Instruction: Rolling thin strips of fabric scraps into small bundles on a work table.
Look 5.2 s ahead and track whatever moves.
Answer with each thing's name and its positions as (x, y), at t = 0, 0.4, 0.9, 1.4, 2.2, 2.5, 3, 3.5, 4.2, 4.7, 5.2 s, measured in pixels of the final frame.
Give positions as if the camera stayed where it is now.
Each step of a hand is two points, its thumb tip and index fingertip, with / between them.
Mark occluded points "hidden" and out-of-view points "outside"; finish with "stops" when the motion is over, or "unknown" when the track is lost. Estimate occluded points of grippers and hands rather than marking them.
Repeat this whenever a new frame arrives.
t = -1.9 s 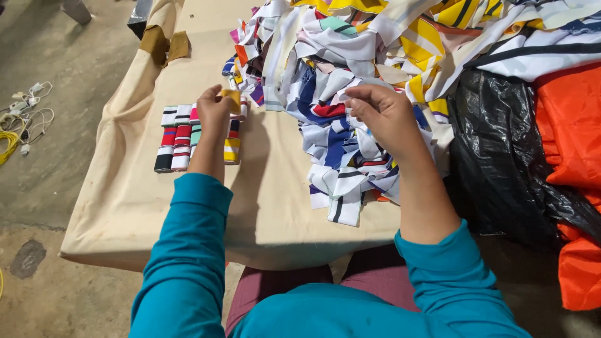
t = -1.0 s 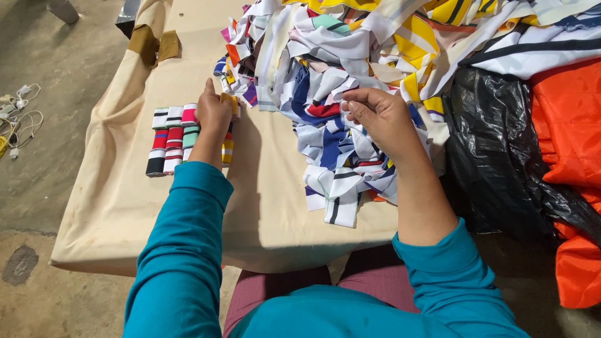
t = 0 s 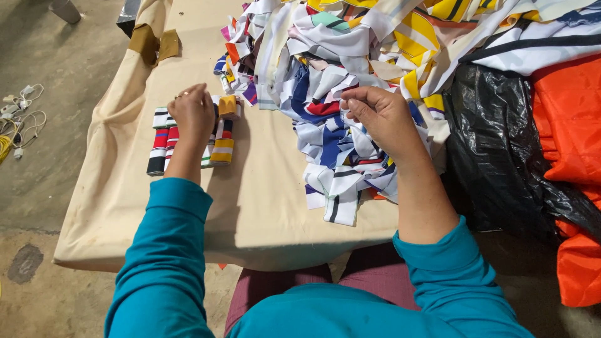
white fabric strip with light blue stripe: hidden hidden hidden (354, 84) (315, 134) (325, 178) (312, 170) (306, 130) (328, 104) (336, 103) (334, 109)
left hand: (206, 93)/(207, 85) (243, 118)/(238, 104) (246, 100)/(241, 82) (321, 85)/(327, 74) (268, 56)/(294, 29) (273, 55)/(295, 38) (288, 79)/(300, 66) (289, 70)/(305, 64) (329, 91)/(333, 81) (334, 107)/(342, 98) (336, 101)/(342, 106)
right hand: (350, 99)/(341, 94) (350, 99)/(341, 94) (398, 69)/(394, 66) (366, 104)/(369, 91) (361, 134)/(343, 141) (332, 138)/(336, 147) (319, 154)/(327, 157) (314, 116)/(311, 119) (359, 51)/(345, 64) (345, 73)/(344, 70) (341, 79)/(343, 75)

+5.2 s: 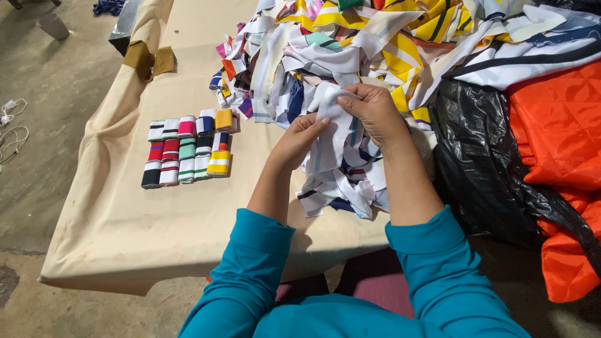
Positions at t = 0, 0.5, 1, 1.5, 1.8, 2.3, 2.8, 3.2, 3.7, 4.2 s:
left hand: (331, 119)/(336, 124) (314, 106)/(322, 114) (308, 106)/(321, 109) (308, 103)/(320, 107) (315, 106)/(326, 92) (319, 112)/(328, 115) (326, 115)/(330, 124) (319, 113)/(324, 120) (313, 112)/(321, 114) (320, 115)/(326, 107)
right hand: (335, 98)/(337, 95) (330, 112)/(317, 101) (325, 119)/(311, 109) (324, 116)/(315, 105) (341, 93)/(334, 87) (328, 102)/(333, 101) (328, 108)/(330, 101) (325, 119)/(324, 113) (330, 120)/(318, 108) (331, 109)/(331, 89)

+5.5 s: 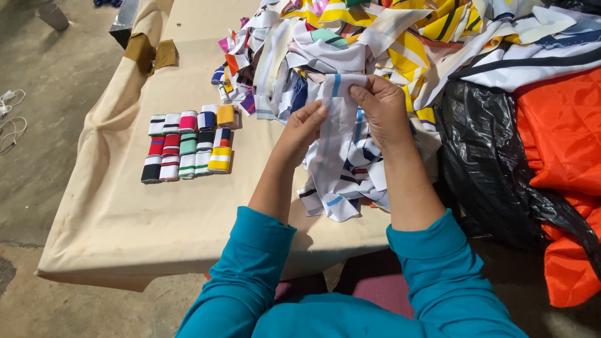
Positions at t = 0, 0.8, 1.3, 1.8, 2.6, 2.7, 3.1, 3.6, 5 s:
white fabric strip with light blue stripe: (336, 122) (329, 126) (328, 130) (330, 128) (333, 126) (333, 126) (325, 128) (323, 128) (326, 122)
left hand: (325, 111)/(334, 103) (325, 104)/(329, 119) (303, 90)/(333, 100) (328, 116)/(332, 111) (332, 116)/(336, 115) (334, 111)/(339, 116) (326, 105)/(330, 113) (316, 102)/(326, 106) (324, 109)/(328, 118)
right hand: (347, 87)/(349, 80) (331, 99)/(333, 93) (339, 110)/(330, 102) (347, 92)/(336, 77) (340, 100)/(335, 93) (339, 100)/(335, 92) (331, 113)/(328, 103) (339, 115)/(321, 100) (331, 104)/(330, 100)

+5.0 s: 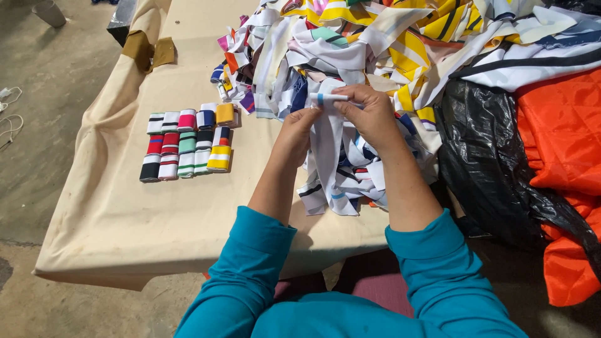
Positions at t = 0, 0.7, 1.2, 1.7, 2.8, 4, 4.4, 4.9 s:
left hand: (325, 107)/(328, 116) (314, 117)/(316, 89) (331, 112)/(322, 79) (331, 113)/(335, 122) (320, 108)/(319, 83) (331, 110)/(335, 124) (322, 106)/(326, 118) (308, 97)/(329, 100)
right hand: (332, 102)/(331, 98) (341, 112)/(325, 102) (338, 103)/(338, 95) (338, 99)/(340, 91) (339, 100)/(338, 69) (338, 96)/(337, 89) (331, 106)/(329, 95) (339, 114)/(323, 101)

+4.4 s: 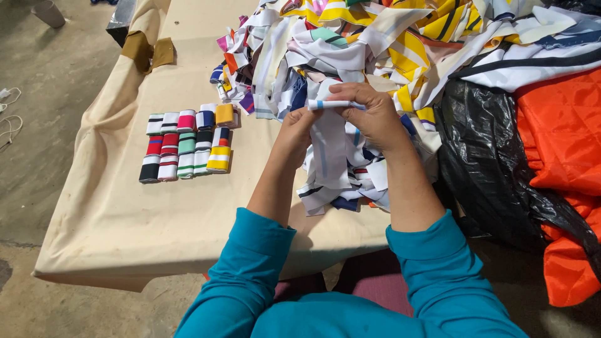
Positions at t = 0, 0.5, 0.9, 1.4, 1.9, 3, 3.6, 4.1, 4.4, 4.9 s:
white fabric strip with light blue stripe: (329, 122) (326, 124) (328, 119) (335, 117) (329, 119) (333, 109) (340, 103) (336, 104) (330, 110) (325, 113)
left hand: (321, 107)/(325, 118) (308, 97)/(328, 101) (327, 113)/(331, 101) (326, 120)/(329, 117) (325, 110)/(329, 114) (330, 116)/(328, 92) (352, 147)/(350, 110) (338, 116)/(341, 123) (325, 112)/(332, 116) (308, 94)/(332, 102)
right hand: (331, 106)/(329, 95) (339, 114)/(322, 101) (342, 99)/(335, 77) (338, 99)/(337, 87) (333, 110)/(331, 99) (332, 104)/(334, 97) (347, 91)/(349, 85) (338, 96)/(340, 90) (331, 106)/(332, 97) (335, 112)/(326, 102)

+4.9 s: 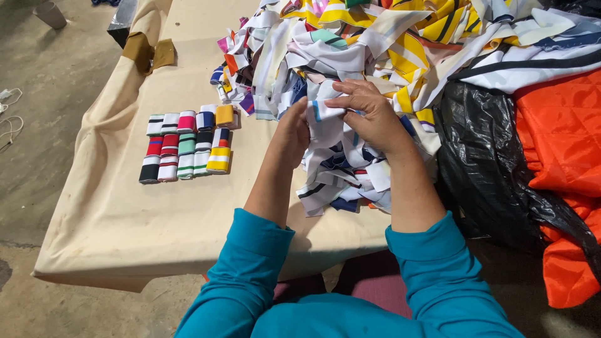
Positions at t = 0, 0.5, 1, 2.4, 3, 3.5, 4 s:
white fabric strip with light blue stripe: (325, 114) (326, 110) (330, 112) (333, 115) (329, 116) (330, 109) (338, 113)
left hand: (308, 95)/(332, 103) (329, 112)/(334, 110) (332, 118)/(333, 109) (328, 119)/(325, 96) (318, 113)/(315, 92) (326, 115)/(321, 87) (330, 114)/(338, 123)
right hand: (335, 113)/(326, 103) (338, 108)/(335, 80) (334, 110)/(332, 100) (338, 116)/(332, 104) (338, 119)/(327, 110) (331, 108)/(331, 100) (337, 100)/(337, 100)

